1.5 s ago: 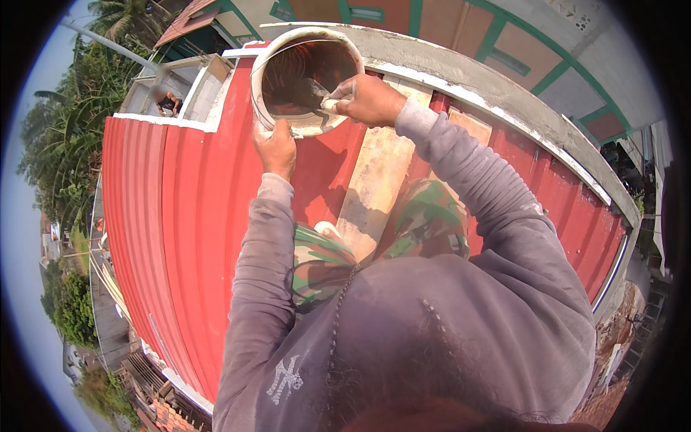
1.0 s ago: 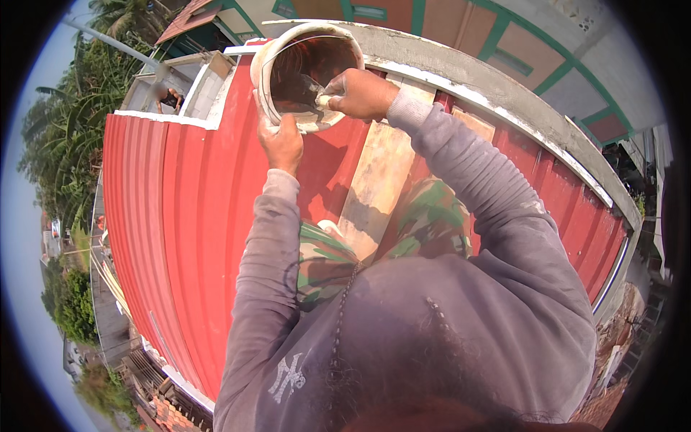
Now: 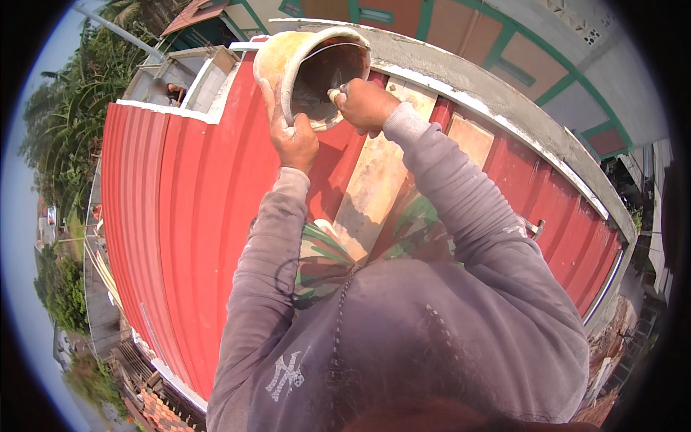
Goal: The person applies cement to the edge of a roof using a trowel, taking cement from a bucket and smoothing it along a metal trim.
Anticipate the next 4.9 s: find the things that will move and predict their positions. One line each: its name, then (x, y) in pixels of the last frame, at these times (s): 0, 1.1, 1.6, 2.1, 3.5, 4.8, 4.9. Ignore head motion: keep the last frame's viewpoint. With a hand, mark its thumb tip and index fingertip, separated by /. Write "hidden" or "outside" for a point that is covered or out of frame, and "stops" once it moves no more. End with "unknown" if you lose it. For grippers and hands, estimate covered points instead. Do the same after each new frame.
cement-stained orange bucket with wire handle: (313, 79) (318, 73) (318, 73) (324, 70) (245, 127) (251, 125) (246, 130)
pointed trowel with pale handle: (337, 92) (345, 98) (338, 102) (354, 89) (329, 31) (355, 96) (348, 97)
left hand: (301, 115)/(280, 77) (292, 113)/(277, 90) (293, 112)/(282, 93) (295, 118)/(272, 85) (235, 167)/(230, 161) (230, 168)/(227, 157) (229, 172)/(224, 160)
right hand: (337, 95)/(351, 106) (357, 105)/(355, 106) (365, 118)/(359, 101) (387, 87)/(383, 99) (336, 40)/(345, 35) (339, 116)/(348, 116) (335, 117)/(344, 118)

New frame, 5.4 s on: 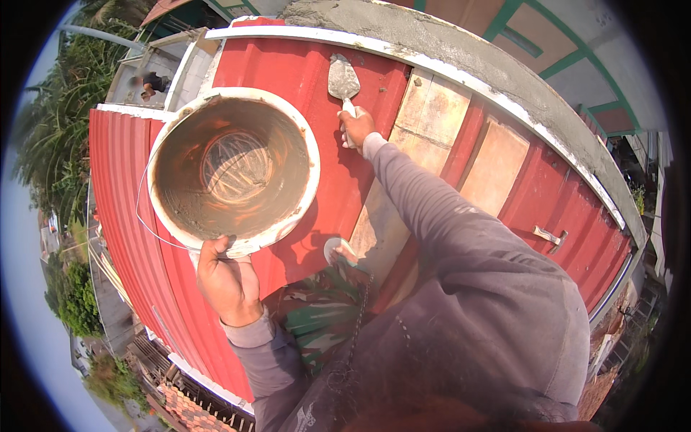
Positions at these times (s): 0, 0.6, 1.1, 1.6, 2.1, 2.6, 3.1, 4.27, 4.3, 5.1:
cement-stained orange bucket with wire handle: (234, 172) (235, 166) (233, 166) (234, 164) (237, 163) (236, 164) (228, 161) (235, 163) (235, 164) (236, 157)
pointed trowel with pale handle: (344, 89) (335, 26) (417, 135) (409, 131) (433, 121) (398, 31) (369, 115) (390, 31) (389, 16) (422, 124)
left hand: (222, 239)/(208, 217) (227, 233)/(215, 216) (222, 230)/(211, 213) (222, 222)/(209, 203) (221, 225)/(210, 207) (223, 221)/(217, 210) (223, 220)/(212, 206) (224, 224)/(216, 213) (225, 224)/(218, 213) (215, 217)/(208, 197)
right hand: (340, 115)/(343, 116) (344, 54)/(351, 43) (409, 159)/(413, 157) (411, 153)/(409, 155) (426, 143)/(424, 147) (402, 74)/(414, 63) (363, 130)/(363, 130) (370, 81)/(385, 68) (367, 67)/(385, 53) (427, 148)/(432, 143)

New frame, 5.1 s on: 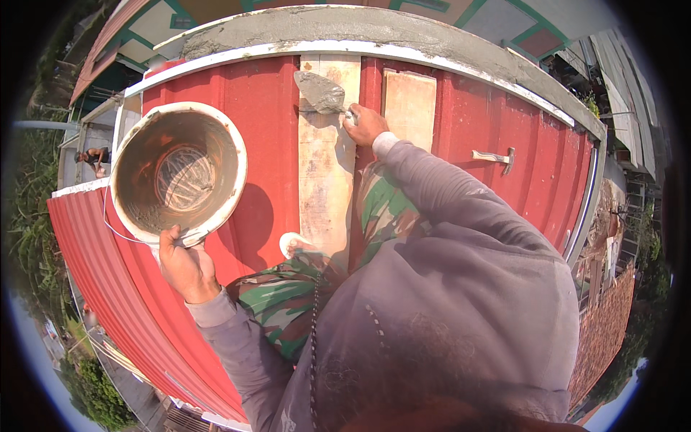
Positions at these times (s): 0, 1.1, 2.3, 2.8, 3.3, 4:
cement-stained orange bucket with wire handle: (178, 173) (255, 153) (193, 354) (164, 249) (101, 203) hidden
pointed trowel with pale handle: (328, 98) (343, 98) stops
orange bucket with cement-coated rim: hidden (521, 266) (539, 356) (579, 313) hidden hidden
left hand: (174, 227)/(165, 214) (214, 187)/(215, 172) (201, 380)/(199, 365) (134, 289)/(143, 275) (82, 271)/(129, 219) unknown
right hand: (341, 117)/(346, 112) (550, 273)/(548, 281) (560, 362)/(562, 366) (598, 320)/(602, 312) unknown

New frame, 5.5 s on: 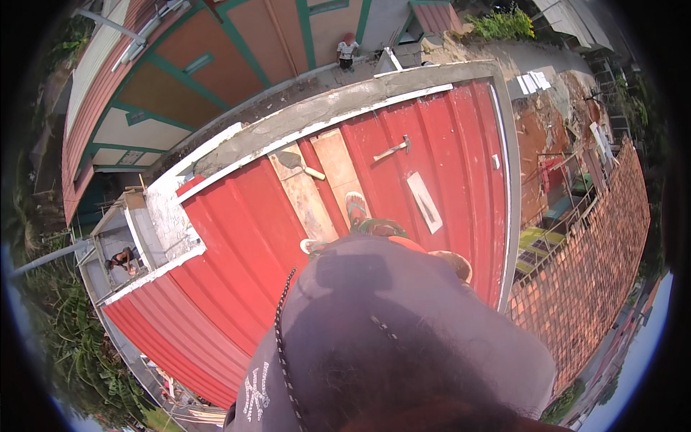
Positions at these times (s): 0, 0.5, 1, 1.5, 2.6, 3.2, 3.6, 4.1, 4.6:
cement-stained orange bucket with wire handle: hidden (428, 215) (365, 186) (378, 21) hidden hidden hidden hidden hidden
orange bucket with cement-coated rim: (450, 266) (428, 211) (365, 180) (380, 6) hidden hidden hidden hidden hidden
left hand: (287, 291)/(276, 291) (308, 270)/(299, 268) (310, 277)/(304, 278) (311, 268)/(305, 267) (324, 273)/(323, 274) (314, 276)/(314, 279) (312, 275)/(315, 278) (317, 274)/(322, 276) (325, 270)/(338, 271)
right hand: (441, 265)/(444, 265) (439, 229)/(441, 228) (384, 189)/(381, 191) (393, 18)/(393, 21) (459, 222)/(467, 209) (435, 240)/(441, 234) (427, 237)/(427, 234) (426, 223)/(426, 222) (425, 205)/(424, 207)

